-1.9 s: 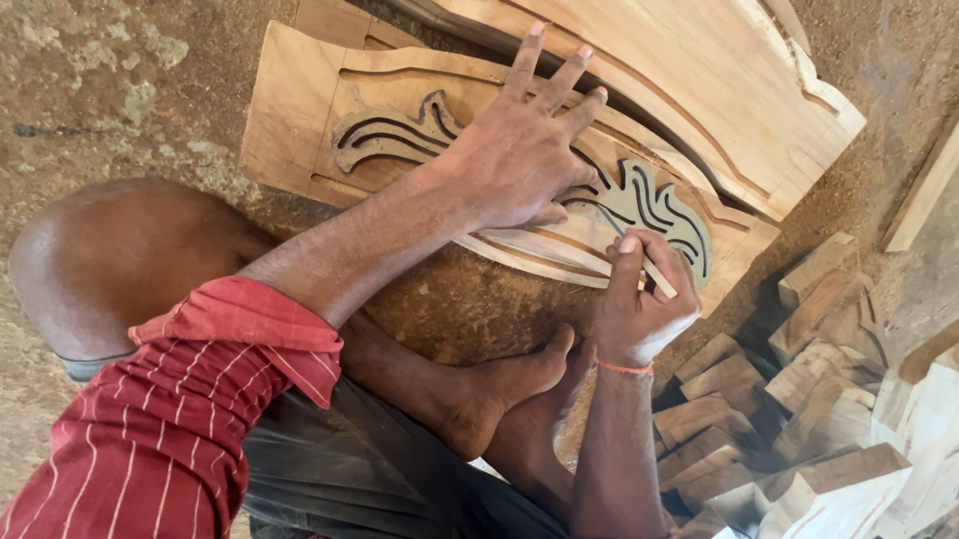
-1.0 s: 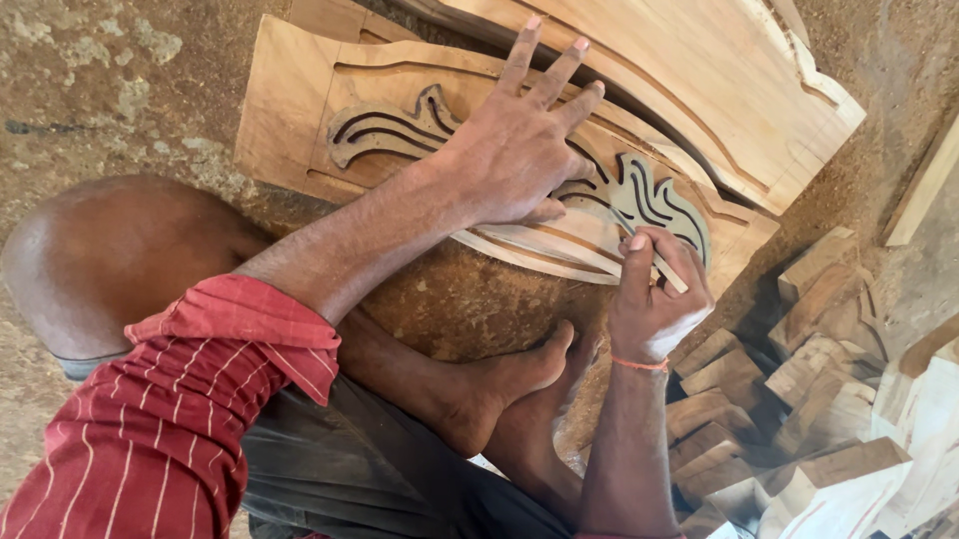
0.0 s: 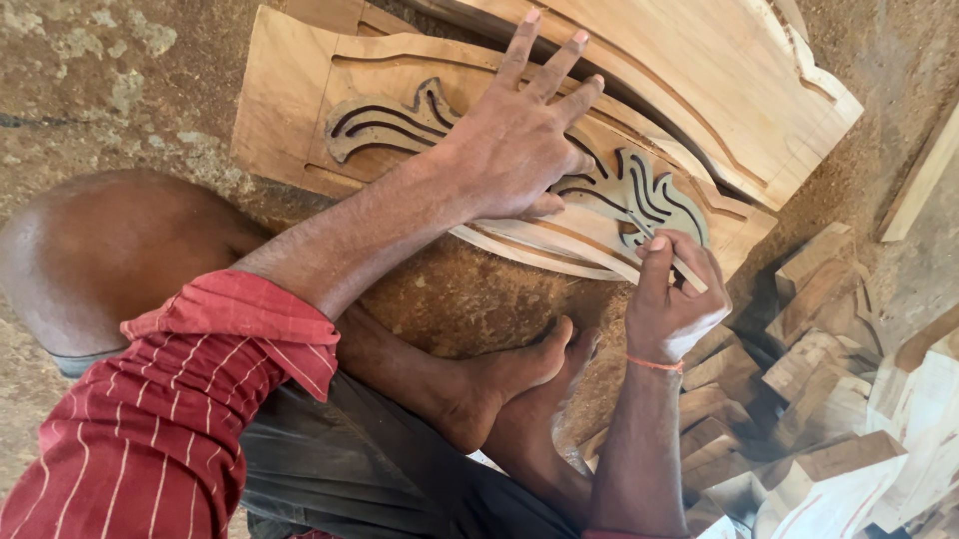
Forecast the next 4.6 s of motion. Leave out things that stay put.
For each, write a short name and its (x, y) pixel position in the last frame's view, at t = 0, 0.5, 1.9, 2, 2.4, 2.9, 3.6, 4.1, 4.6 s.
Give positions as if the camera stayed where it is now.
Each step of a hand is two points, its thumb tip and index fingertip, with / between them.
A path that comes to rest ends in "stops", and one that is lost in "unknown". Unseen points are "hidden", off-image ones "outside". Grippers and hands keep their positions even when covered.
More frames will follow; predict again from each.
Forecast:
white pen: (668, 256) (673, 256) (683, 240) (683, 232) (670, 243) (678, 217) (668, 222) (660, 218) (646, 211)
left hand: (550, 215)/(569, 172) (551, 216)/(574, 171) (555, 213)/(576, 171) (551, 208)/(546, 175) (555, 211)/(541, 177) (554, 213)/(575, 174) (554, 210)/(567, 171) (552, 208)/(531, 174) (551, 210)/(544, 176)
right hand: (663, 235)/(656, 233) (667, 237)/(660, 231) (669, 219)/(667, 215) (670, 214)/(670, 212) (657, 221)/(662, 221) (669, 201)/(673, 200) (662, 204)/(665, 207) (655, 200)/(649, 200) (637, 191)/(632, 192)

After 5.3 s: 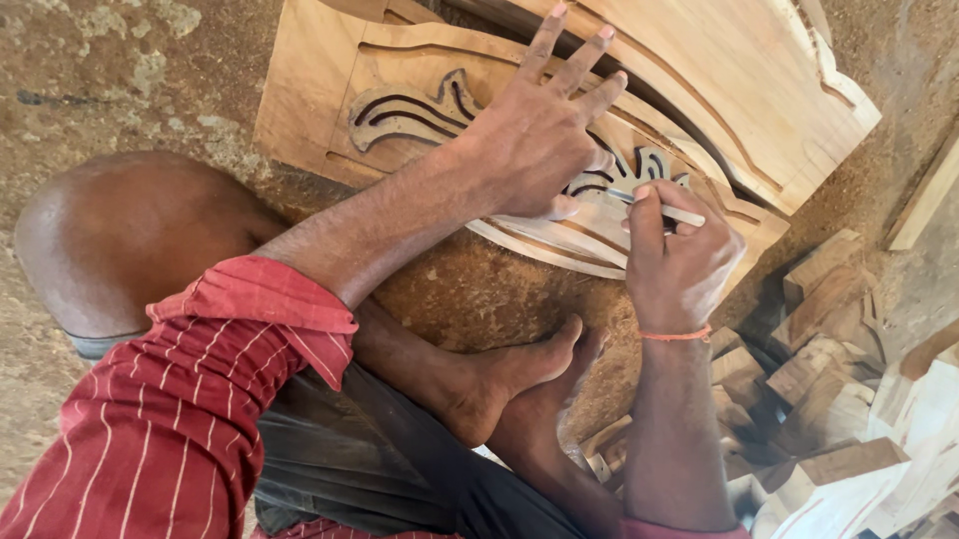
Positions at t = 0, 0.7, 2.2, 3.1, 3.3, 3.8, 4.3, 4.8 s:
white pen: (656, 207) (637, 205) (623, 193) (620, 197) (626, 197) (634, 216) (632, 227) (638, 218)
left hand: (558, 201)/(563, 173) (551, 200)/(543, 174) (552, 209)/(568, 170) (551, 205)/(561, 173) (554, 207)/(567, 172) (561, 210)/(556, 175) stops
right hand: (647, 185)/(640, 189) (627, 186)/(626, 180) (608, 180)/(611, 178) (604, 183)/(609, 183) (612, 182)/(617, 182) (619, 195)/(614, 194) (620, 207)/(610, 209) (626, 201)/(616, 201)

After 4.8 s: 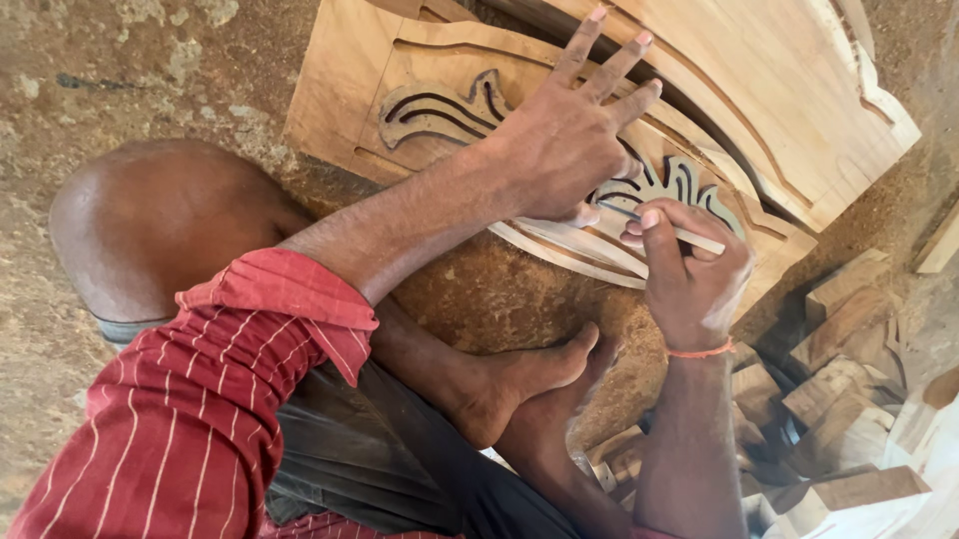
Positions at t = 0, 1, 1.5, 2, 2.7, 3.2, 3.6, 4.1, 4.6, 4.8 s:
white pen: (662, 228) (661, 217) (673, 198) (702, 214) (729, 235) (729, 239) (714, 242) (706, 263) stops
left hand: (581, 220)/(581, 181) (585, 219)/(588, 182) (577, 216)/(578, 180) (578, 219)/(589, 182) (576, 214)/(594, 182) (576, 212)/(589, 178) (576, 218)/(596, 180) (574, 216)/(585, 181) (575, 219)/(611, 180) (573, 218)/(589, 180)
right hand: (652, 210)/(641, 209) (647, 198)/(637, 198) (659, 182)/(653, 181) (692, 197)/(682, 196) (720, 218)/(708, 218) (719, 220)/(711, 220) (700, 222)/(706, 225) (695, 239)/(695, 239) (698, 234)/(702, 234) (693, 231)/(697, 229)

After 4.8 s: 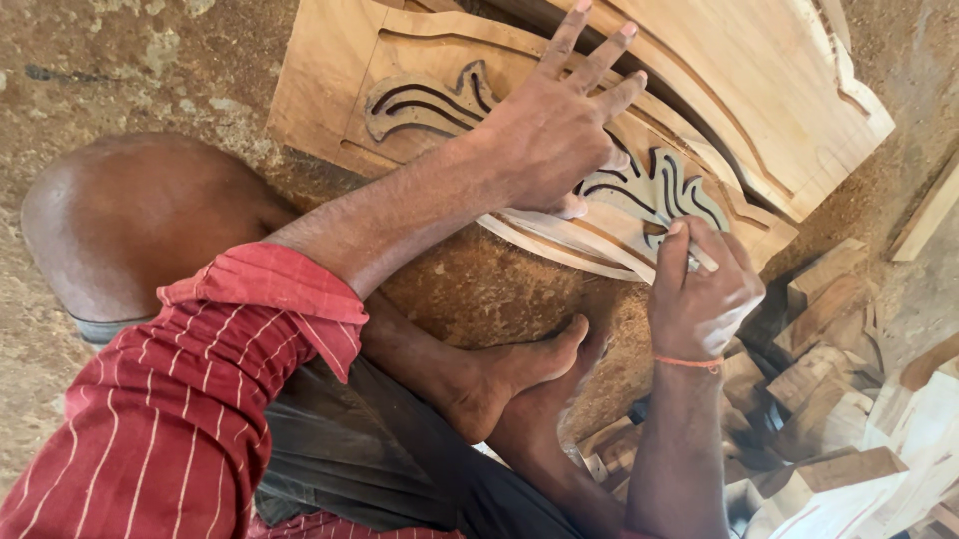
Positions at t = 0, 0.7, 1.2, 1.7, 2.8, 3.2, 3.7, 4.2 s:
white pen: (692, 249) (652, 232) (626, 226) (635, 228) (684, 251) (687, 251) (709, 262) (755, 303)
left hand: (561, 211)/(576, 174) (564, 212)/(593, 176) (569, 208)/(593, 174) (570, 209)/(588, 177) (567, 220)/(600, 170) (571, 221)/(609, 169) stops
right hand: (679, 222)/(682, 221) (644, 212)/(645, 204) (625, 212)/(624, 203) (635, 214)/(630, 205) (682, 233)/(671, 228) (688, 231)/(678, 227) (712, 236)/(699, 233) (755, 260)/(727, 260)

